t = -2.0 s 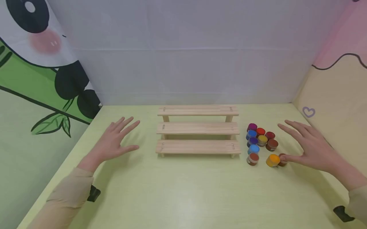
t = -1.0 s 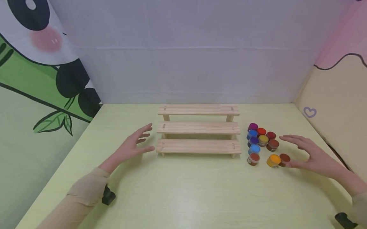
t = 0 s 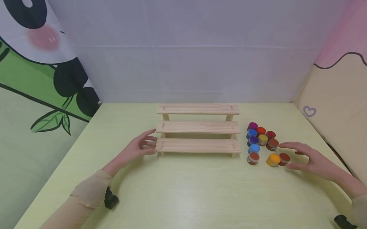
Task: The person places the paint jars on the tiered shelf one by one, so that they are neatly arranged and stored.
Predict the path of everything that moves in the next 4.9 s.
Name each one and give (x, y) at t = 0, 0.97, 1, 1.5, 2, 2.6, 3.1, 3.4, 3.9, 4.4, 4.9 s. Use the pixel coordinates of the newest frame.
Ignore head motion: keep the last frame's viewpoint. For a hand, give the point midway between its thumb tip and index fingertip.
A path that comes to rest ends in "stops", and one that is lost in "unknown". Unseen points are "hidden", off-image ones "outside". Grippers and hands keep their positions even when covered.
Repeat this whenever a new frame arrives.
brown paint jar: (284, 159) (284, 159) (284, 159) (284, 159) (288, 140) (274, 123) (255, 113) (248, 107) (226, 102) (207, 102) (189, 99)
right hand: (277, 156) (277, 157) (277, 157) (277, 156) (283, 138) (269, 121) (249, 111) (241, 104) (221, 100) (200, 100) (184, 97)

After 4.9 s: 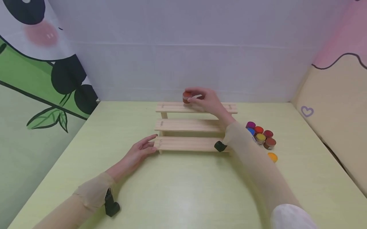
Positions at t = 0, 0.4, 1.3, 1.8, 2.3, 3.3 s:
brown paint jar: (188, 97) (177, 96) (170, 101) stops
right hand: (182, 95) (171, 94) (163, 99) (164, 101) (164, 101) (170, 101)

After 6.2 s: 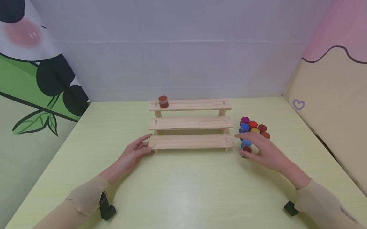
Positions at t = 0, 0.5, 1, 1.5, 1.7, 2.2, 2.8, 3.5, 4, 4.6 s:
brown paint jar: (246, 152) (246, 152) (247, 153) (249, 154) (249, 155) (249, 154) (245, 146) (234, 125) (223, 111) (208, 101)
right hand: (233, 145) (236, 149) (238, 152) (241, 155) (241, 156) (241, 155) (238, 146) (228, 126) (218, 111) (203, 102)

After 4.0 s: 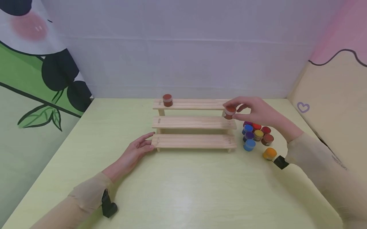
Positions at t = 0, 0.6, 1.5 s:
brown paint jar: (229, 112) (215, 102) (197, 99)
right hand: (223, 112) (207, 102) (191, 98)

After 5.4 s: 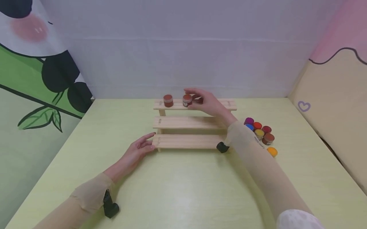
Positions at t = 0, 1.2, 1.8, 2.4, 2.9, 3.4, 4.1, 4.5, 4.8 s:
right hand: (180, 99) (180, 99) (197, 95) (232, 98) (247, 112) (257, 125) (264, 143) (264, 150) (263, 153)

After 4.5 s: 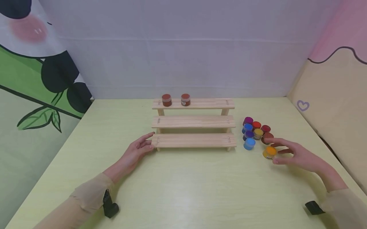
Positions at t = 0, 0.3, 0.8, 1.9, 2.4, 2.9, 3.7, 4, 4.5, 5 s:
orange-yellow paint jar: (270, 152) (270, 152) (270, 152) (268, 149) (263, 141) (252, 127) (231, 105) (223, 103) (210, 101) (205, 99)
right hand: (263, 149) (262, 152) (263, 152) (262, 147) (258, 140) (246, 127) (225, 105) (216, 103) (204, 101) (199, 99)

